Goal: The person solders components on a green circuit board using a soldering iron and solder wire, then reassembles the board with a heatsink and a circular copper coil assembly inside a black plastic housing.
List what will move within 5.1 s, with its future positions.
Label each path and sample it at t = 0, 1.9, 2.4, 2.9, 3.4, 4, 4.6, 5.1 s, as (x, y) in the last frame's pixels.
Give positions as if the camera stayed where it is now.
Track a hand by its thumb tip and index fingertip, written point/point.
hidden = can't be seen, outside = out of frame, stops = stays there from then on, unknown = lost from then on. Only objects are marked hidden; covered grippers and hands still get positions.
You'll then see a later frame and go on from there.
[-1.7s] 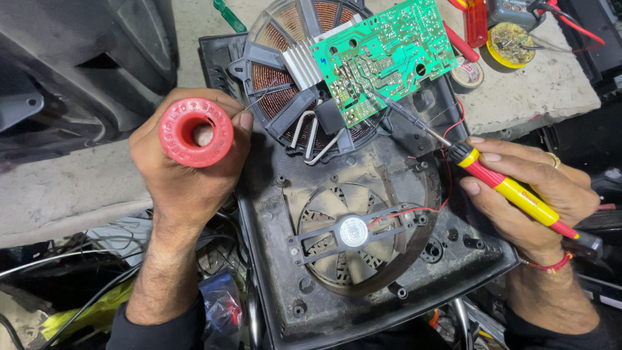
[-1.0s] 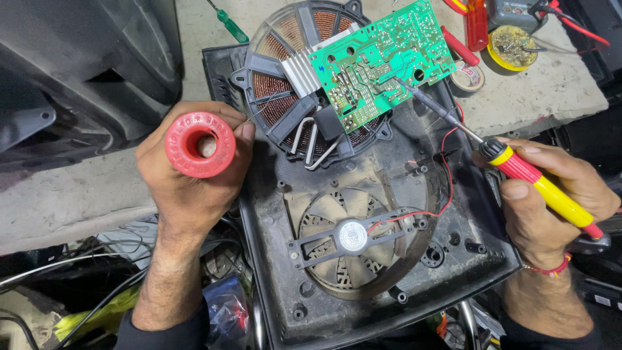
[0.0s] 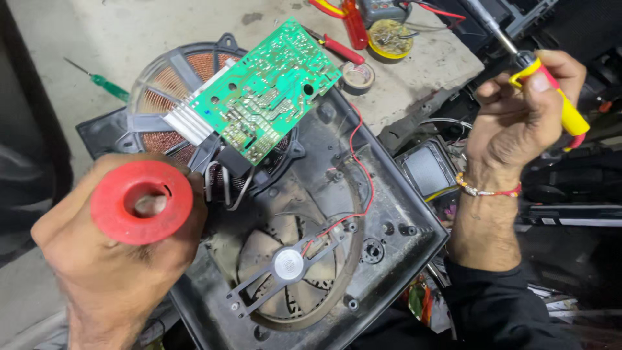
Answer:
yellow and red soldering iron: (526, 66) outside (349, 18) (334, 29) (328, 30) (327, 30) (326, 33) (321, 36)
red solder wire spool: (143, 202) hidden (172, 151) (194, 134) (209, 131) (212, 133) (218, 134) (223, 134)
right hand: (544, 77)/(540, 67) (540, 18)/(515, 24) outside/(375, 26) outside/(351, 22) outside/(345, 28) outside/(344, 26) (329, 3)/(347, 25) (323, 0)/(342, 21)

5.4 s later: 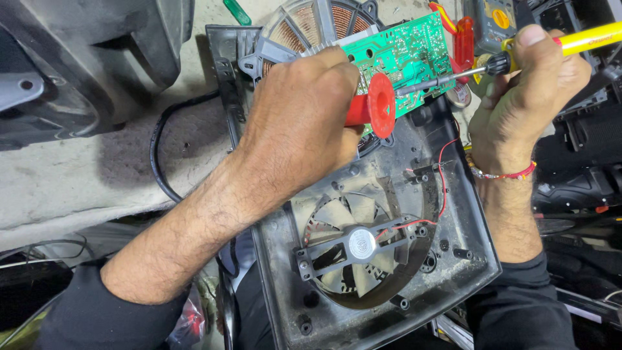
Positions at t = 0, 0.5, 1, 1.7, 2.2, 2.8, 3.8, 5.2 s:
yellow and red soldering iron: (502, 62) (493, 67) (496, 66) (504, 60) (502, 59) (506, 59) (502, 56) (546, 54)
red solder wire spool: (373, 107) (368, 107) (368, 108) (371, 107) (370, 106) (374, 108) (381, 108) (325, 72)
left hand: (340, 121)/(339, 100) (355, 116)/(341, 99) (357, 115)/(340, 102) (359, 114)/(346, 97) (359, 114)/(344, 98) (357, 116)/(342, 102) (343, 119)/(345, 101) (327, 82)/(314, 71)
right hand: (532, 35)/(526, 70) (528, 39)/(519, 67) (530, 40)/(525, 73) (540, 27)/(530, 70) (537, 23)/(533, 66) (546, 23)/(542, 61) (536, 22)/(532, 63) (585, 29)/(569, 62)

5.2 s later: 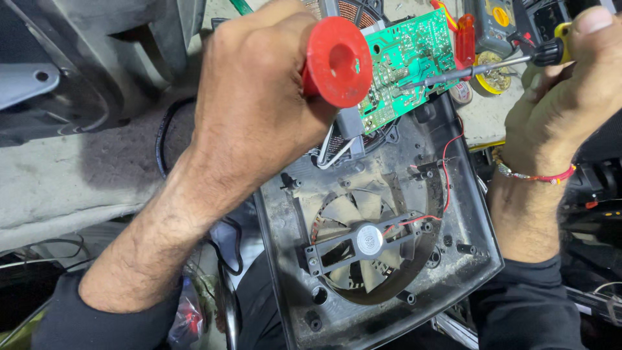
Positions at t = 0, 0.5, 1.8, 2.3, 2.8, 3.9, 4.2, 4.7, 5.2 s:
yellow and red soldering iron: (550, 52) (510, 61) (509, 61) (543, 61) (525, 65) (497, 71) stops
red solder wire spool: (335, 63) (307, 60) (301, 65) (301, 68) (310, 83) (370, 96) (373, 97) (377, 100) (379, 99)
left hand: (336, 74)/(325, 62) (318, 65)/(314, 50) (313, 64)/(310, 55) (316, 66)/(312, 57) (336, 77)/(328, 68) (379, 98)/(373, 79) (379, 99)/(371, 80) (373, 101)/(365, 86) (358, 101)/(366, 81)
right hand: (590, 27)/(573, 60) (551, 28)/(542, 72) (546, 27)/(533, 69) (584, 40)/(575, 66) (564, 42)/(552, 75) (535, 45)/(518, 86) (536, 45)/(518, 77) (532, 42)/(517, 81) (533, 41)/(512, 82)

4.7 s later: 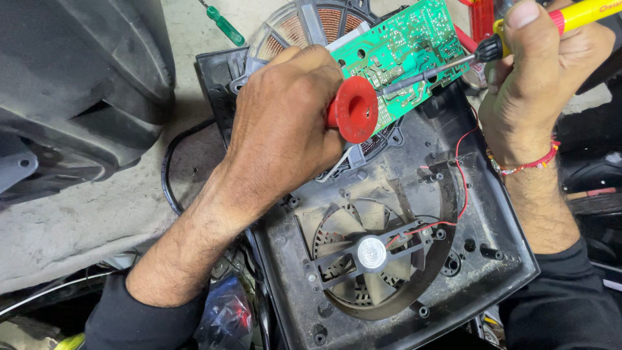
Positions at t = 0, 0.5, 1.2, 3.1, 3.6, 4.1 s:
yellow and red soldering iron: (492, 48) (491, 48) (488, 54) (604, 106) (568, 103) (565, 103)
red solder wire spool: (352, 110) (356, 107) (337, 101) hidden hidden hidden
left hand: (349, 111)/(337, 98) (335, 112)/(337, 92) (343, 103)/(335, 90) unknown
right hand: (529, 8)/(521, 54) (527, 8)/(516, 56) (529, 15)/(523, 68) outside/(584, 145) (608, 103)/(562, 126) (609, 103)/(558, 128)

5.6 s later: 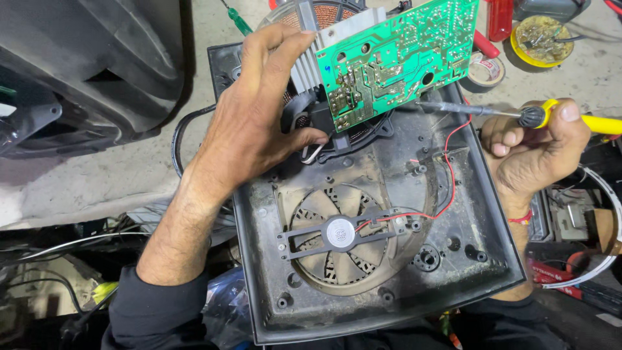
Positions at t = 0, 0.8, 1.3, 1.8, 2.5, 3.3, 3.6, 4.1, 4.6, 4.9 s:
yellow and red soldering iron: (535, 117) (539, 33) (510, 38) (487, 43) outside (593, 135) (570, 148) stops
green circuit board with heatsink: (391, 60) (368, 67) (364, 72) (359, 72) (377, 83) (371, 68) (398, 61) (408, 60) (409, 49) (410, 48)
left hand: (319, 142)/(307, 37) (322, 154)/(301, 39) (325, 156)/(302, 52) (321, 157)/(296, 57) (344, 147)/(340, 52) (342, 134)/(332, 41) (345, 132)/(326, 46) (347, 129)/(322, 38) (339, 127)/(311, 30) (340, 128)/(314, 29)
right hand: (575, 114)/(537, 130) (567, 66)/(537, 85) unknown

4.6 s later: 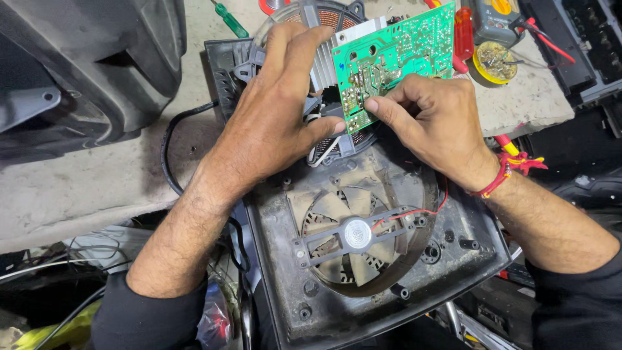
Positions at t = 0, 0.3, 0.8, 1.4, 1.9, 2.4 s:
green circuit board with heatsink: (391, 60) (393, 59) (399, 57) (398, 69) stops
left hand: (340, 129)/(326, 27) (341, 130)/(330, 27) (342, 130)/(337, 26) (341, 132)/(332, 34) (333, 136)/(332, 46) (335, 130)/(318, 32)
right hand: (373, 102)/(393, 107) (374, 93)/(394, 105) (367, 94)/(399, 108) (506, 117)/(504, 135) (506, 106)/(496, 127) (494, 102)/(491, 120)

